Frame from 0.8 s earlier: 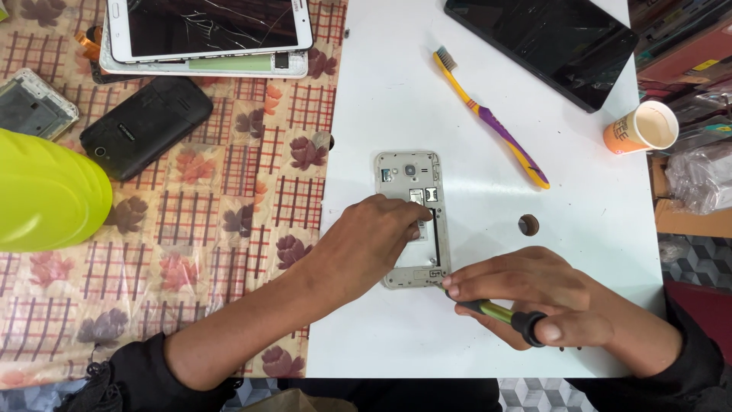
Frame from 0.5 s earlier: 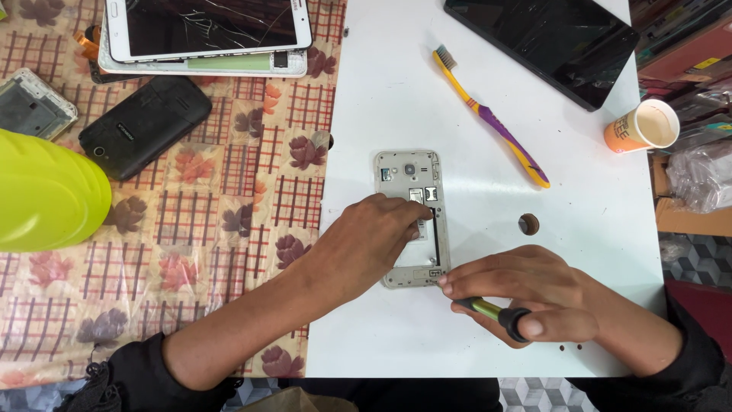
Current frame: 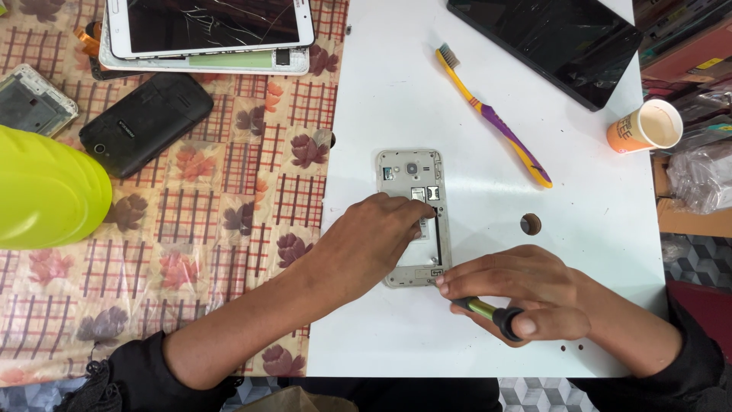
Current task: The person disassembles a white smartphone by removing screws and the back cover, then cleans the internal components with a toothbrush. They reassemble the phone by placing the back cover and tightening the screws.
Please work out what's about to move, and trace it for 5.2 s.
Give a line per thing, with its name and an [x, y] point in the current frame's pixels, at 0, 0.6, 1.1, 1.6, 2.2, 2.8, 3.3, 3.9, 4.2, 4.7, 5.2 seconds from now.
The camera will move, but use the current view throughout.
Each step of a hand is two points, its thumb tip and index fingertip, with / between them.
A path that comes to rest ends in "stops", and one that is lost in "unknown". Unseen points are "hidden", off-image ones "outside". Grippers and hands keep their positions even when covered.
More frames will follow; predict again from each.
green and black screwdriver: [483, 309] [481, 302] [470, 300] [479, 308] [483, 304] [478, 304] [476, 297] [478, 305] [470, 303] [533, 276] [530, 293]
left hand: [416, 234]/[425, 216] [420, 235]/[427, 216] [419, 236]/[425, 217] [416, 239]/[425, 217] [414, 244]/[425, 218] [417, 245]/[426, 221] [420, 248]/[428, 223] [429, 246]/[432, 229] [427, 247]/[432, 228] [429, 247]/[441, 231] [435, 251]/[444, 231]
right hand: [484, 306]/[470, 289] [445, 307]/[472, 305] [457, 307]/[466, 306] [451, 313]/[495, 302] [467, 317]/[495, 301] [445, 313]/[488, 308] [451, 301]/[484, 293] [465, 325]/[475, 306] [459, 300]/[477, 299] [497, 290]/[503, 261] [505, 308]/[489, 271]

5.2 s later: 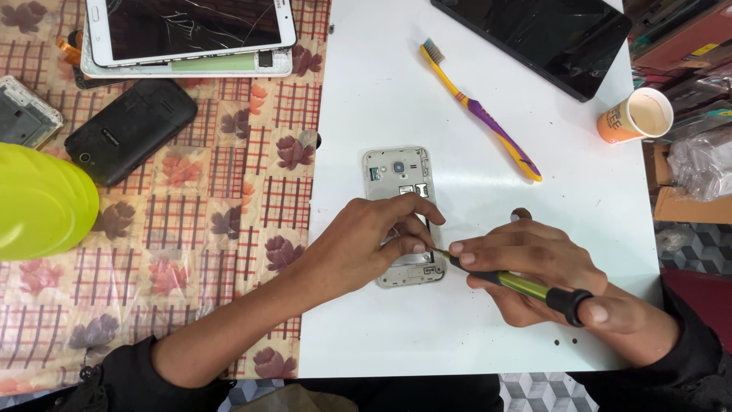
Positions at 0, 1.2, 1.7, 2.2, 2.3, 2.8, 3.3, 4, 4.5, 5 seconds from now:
green and black screwdriver: [518, 284] [519, 285] [530, 235] [506, 211] [506, 214] [501, 219] [496, 205] [477, 206] [477, 187] [473, 196]
white smartphone with back cover off: [404, 216] [405, 216] [407, 218] [409, 225] [407, 225] [408, 225] [421, 247] stops
left hand: [425, 246]/[434, 226] [429, 247]/[437, 222] [404, 215]/[410, 196] [396, 204]/[396, 190] [394, 204]/[396, 189] [387, 204]/[399, 184] [408, 224]/[413, 207] stops
right hand: [494, 301]/[477, 264] [568, 301]/[478, 275] [494, 245]/[523, 203] [477, 212]/[548, 199] [478, 218]/[548, 207] [473, 221]/[540, 220] [468, 206]/[538, 198] [469, 217]/[501, 194] [451, 209]/[505, 169] [446, 214]/[500, 171]

